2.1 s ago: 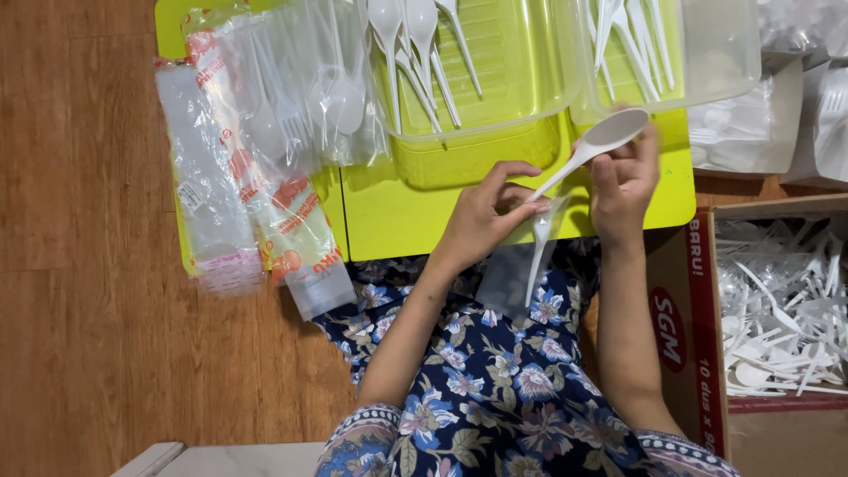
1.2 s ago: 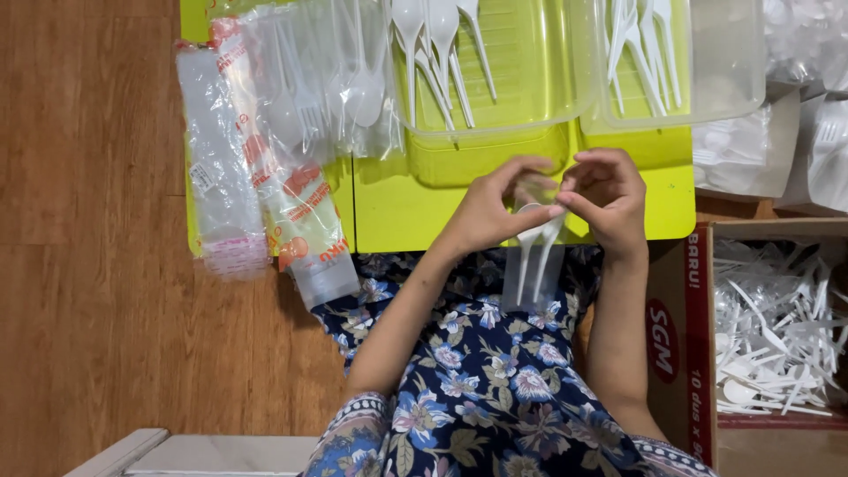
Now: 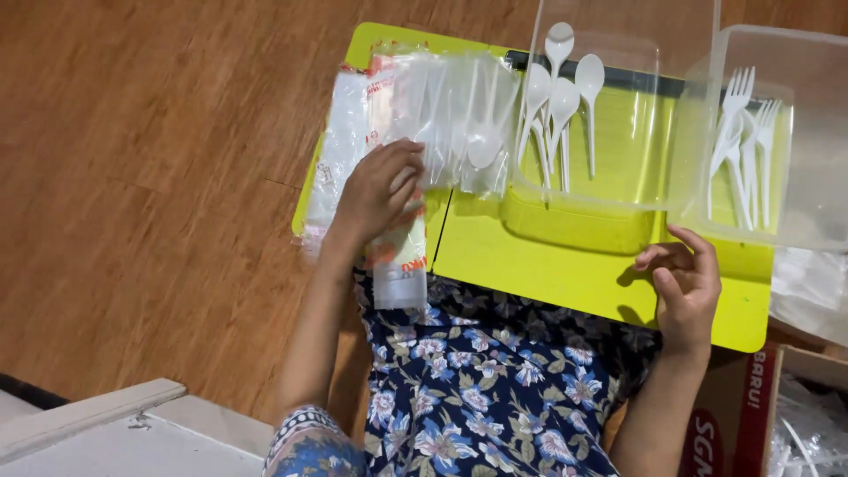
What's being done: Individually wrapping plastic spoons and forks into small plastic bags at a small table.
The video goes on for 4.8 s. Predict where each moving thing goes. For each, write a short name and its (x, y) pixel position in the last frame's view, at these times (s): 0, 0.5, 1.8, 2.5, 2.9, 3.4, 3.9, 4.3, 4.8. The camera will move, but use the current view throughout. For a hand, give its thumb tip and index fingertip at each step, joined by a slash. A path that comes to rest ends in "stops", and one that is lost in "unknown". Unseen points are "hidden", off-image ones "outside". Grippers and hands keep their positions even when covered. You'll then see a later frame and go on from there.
small clear plastic bag: hidden hidden (388, 254) (605, 289) (597, 292) (607, 292) (588, 298) stops
white plastic fork: hidden hidden hidden hidden hidden (743, 184) (771, 252) (719, 260) (712, 267)
left hand: (415, 182)/(418, 173) (419, 290)/(414, 237) (381, 266)/(385, 255) (591, 263)/(609, 243) (605, 260)/(616, 234) (608, 264)/(608, 230) (613, 289)/(616, 236) (608, 297)/(620, 241) (608, 300)/(622, 242)
right hand: (655, 270)/(671, 230) (628, 272)/(638, 243) (624, 266)/(634, 239) (626, 276)/(633, 251) (727, 237)/(724, 239) (766, 170)/(774, 144) (765, 251)/(770, 244) (716, 266)/(717, 255) (706, 270)/(708, 258)

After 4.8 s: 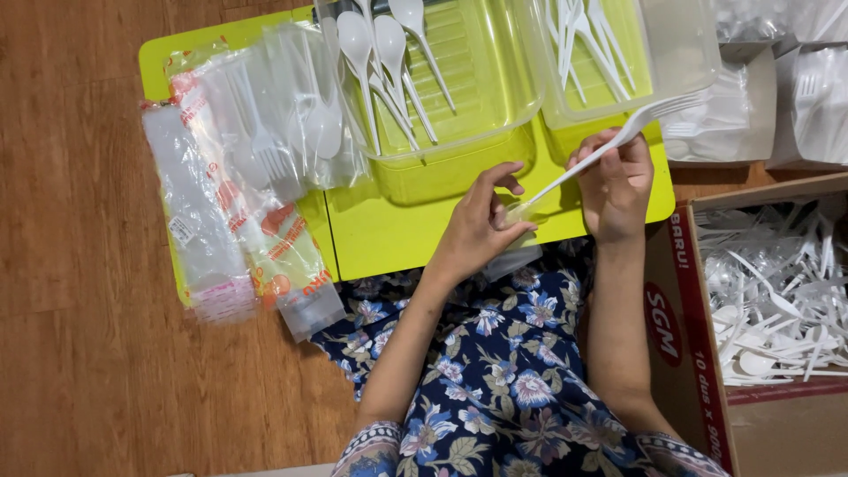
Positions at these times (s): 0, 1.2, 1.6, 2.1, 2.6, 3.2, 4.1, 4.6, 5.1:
small clear plastic bag: (511, 241) (511, 240) (514, 233) (513, 233) (509, 237) (501, 249) (506, 247) (492, 219) (339, 195)
white plastic fork: (617, 142) (546, 212) (538, 212) (535, 213) (527, 216) (524, 225) (524, 234) (496, 225) hidden
white plastic spoon: (419, 34) (419, 34) (419, 34) (429, 30) (612, 68) (552, 108) (503, 213) (477, 226) (333, 208)
left hand: (534, 226)/(518, 163) (530, 217)/(523, 177) (514, 201)/(500, 166) (515, 201)/(506, 169) (516, 199)/(497, 167) (518, 200)/(503, 172) (519, 201)/(504, 170) (477, 212)/(473, 199) unknown
right hand: (612, 148)/(610, 134) (558, 182)/(577, 164) (544, 99)/(546, 73) (458, 57)/(441, 8) (540, 112)/(539, 97) (522, 161)/(529, 124) (512, 170)/(510, 168) (526, 183)/(517, 136) (522, 180)/(526, 123)

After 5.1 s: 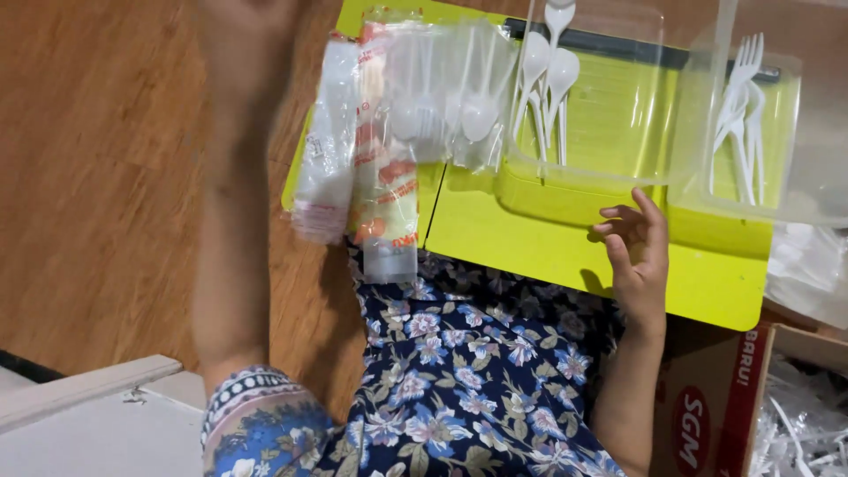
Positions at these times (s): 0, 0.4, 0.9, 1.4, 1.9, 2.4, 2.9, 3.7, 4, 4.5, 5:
small clear plastic bag: (446, 174) (363, 117) (373, 99) stops
white plastic spoon: (436, 181) (360, 134) (365, 106) stops
small clear plastic bag: hidden hidden hidden (400, 248) (377, 224) (556, 271) (586, 276) (584, 273) (580, 280) (568, 285) (564, 289)
white plastic fork: hidden hidden hidden hidden hidden hidden hidden (791, 193) (668, 230) (601, 261) (590, 261)
right hand: (610, 236)/(636, 192) (595, 236)/(617, 192) (595, 233)/(608, 196) (603, 232)/(612, 197) (619, 232)/(610, 198) (630, 247)/(612, 211) (792, 152)/(806, 130) (761, 190)/(793, 177) (655, 237)/(712, 205) (627, 242)/(651, 223) (567, 110)/(583, 81)

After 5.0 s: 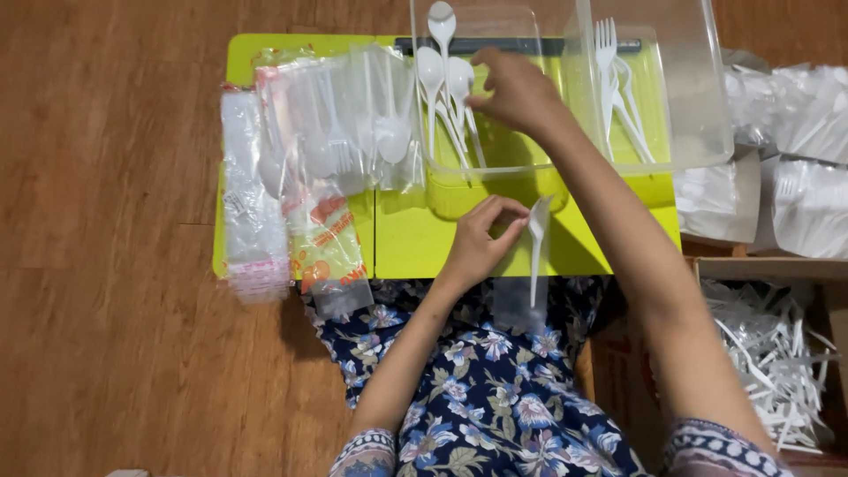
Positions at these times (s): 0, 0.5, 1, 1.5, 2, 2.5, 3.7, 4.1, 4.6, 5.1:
small clear plastic bag: (522, 276) (517, 290) (497, 282) (513, 286) (510, 284) (519, 285) (352, 115) stops
white plastic fork: (537, 242) (537, 253) (523, 262) (535, 262) (532, 270) (540, 271) (348, 126) hidden hidden hidden
white plastic spoon: (460, 98) (539, 57) (629, 175) (556, 188) (510, 257) (522, 268) (356, 128) stops
small clear plastic bag: hidden hidden hidden hidden hidden hidden hidden hidden (353, 292) (442, 322)
left hand: (524, 223)/(526, 216) (530, 227)/(534, 220) (528, 230)/(535, 221) (534, 233)/(532, 219) (535, 228)/(516, 182) (535, 233)/(528, 189) (334, 138)/(334, 128) (368, 192)/(369, 165) (350, 318)/(341, 309) (460, 386)/(456, 377)
right hand: (474, 106)/(481, 76) (552, 69)/(553, 35) (621, 184)/(643, 148) (556, 199)/(600, 151) (532, 222)/(537, 214) (537, 218)/(540, 201) (573, 201)/(561, 187) (561, 207)/(552, 193) (566, 212)/(560, 195) (571, 213)/(564, 196)

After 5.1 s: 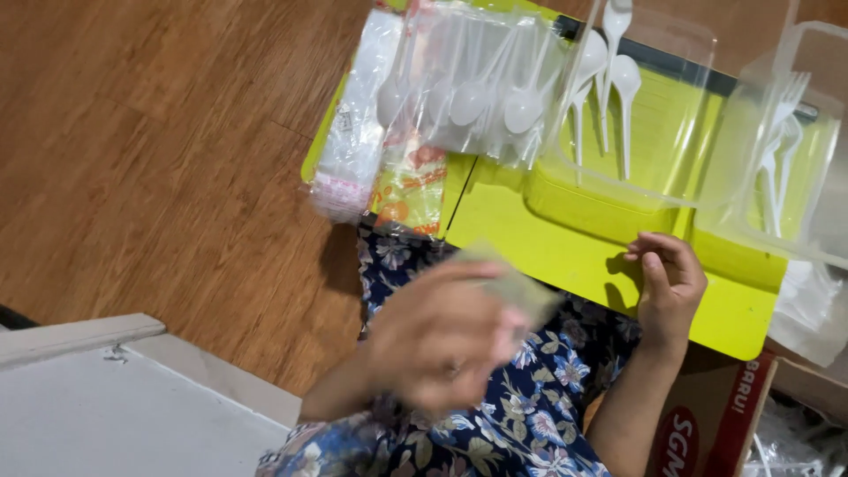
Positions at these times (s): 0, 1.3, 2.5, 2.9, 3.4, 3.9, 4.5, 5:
small clear plastic bag: (510, 289) (600, 277) (604, 287) (599, 286) (600, 284) (592, 290) (587, 305) (605, 302)
white plastic fork: hidden outside (622, 258) (616, 259) (617, 258) (612, 276) (611, 286) (625, 293)
white plastic spoon: hidden (629, 104) (629, 104) (619, 110) (662, 78) (719, 178) (705, 194) (725, 205)
left hand: (500, 356)/(506, 344) (619, 244)/(620, 222) (618, 236)/(622, 228) (615, 234)/(618, 225) (615, 236)/(619, 226) (619, 256)/(621, 235) (615, 260)/(618, 238) (618, 265)/(622, 242)
right hand: (644, 256)/(646, 237) outside (658, 140)/(675, 126) (628, 140)/(642, 136) (654, 124)/(665, 116) (675, 226)/(686, 204) (653, 235)/(673, 219) (665, 240)/(688, 227)

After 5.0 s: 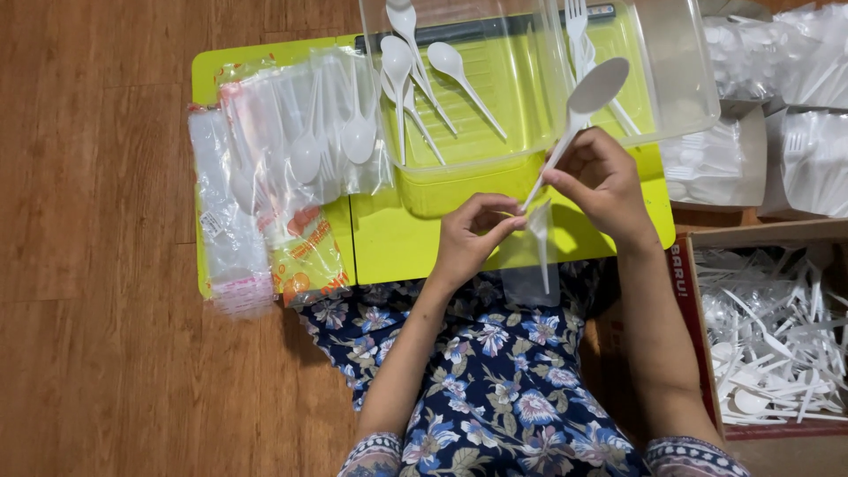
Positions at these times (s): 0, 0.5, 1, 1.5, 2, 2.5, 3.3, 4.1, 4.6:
small clear plastic bag: (529, 260) (527, 262) (524, 266) (514, 271) (405, 240) (241, 170) stops
white plastic fork: (542, 241) (543, 244) (543, 252) (535, 246) (422, 223) (247, 172) (252, 183) stops
white plastic spoon: (574, 123) (562, 126) (549, 161) (510, 257) (388, 235) (231, 175) stops
left hand: (521, 221)/(513, 200) (522, 218)/(518, 201) (526, 232)/(520, 198) (520, 219)/(505, 181) (365, 192)/(368, 145) (223, 189)/(213, 191) (304, 302)/(298, 297) (311, 278)/(276, 247) (337, 282)/(331, 282)
right hand: (546, 179)/(559, 156) (542, 180)/(554, 153) (556, 154)/(586, 102) (537, 218)/(533, 177) (567, 185)/(559, 154) (565, 183)/(557, 164) (546, 189)/(543, 192) (534, 195)/(534, 198) (531, 196)/(531, 197)

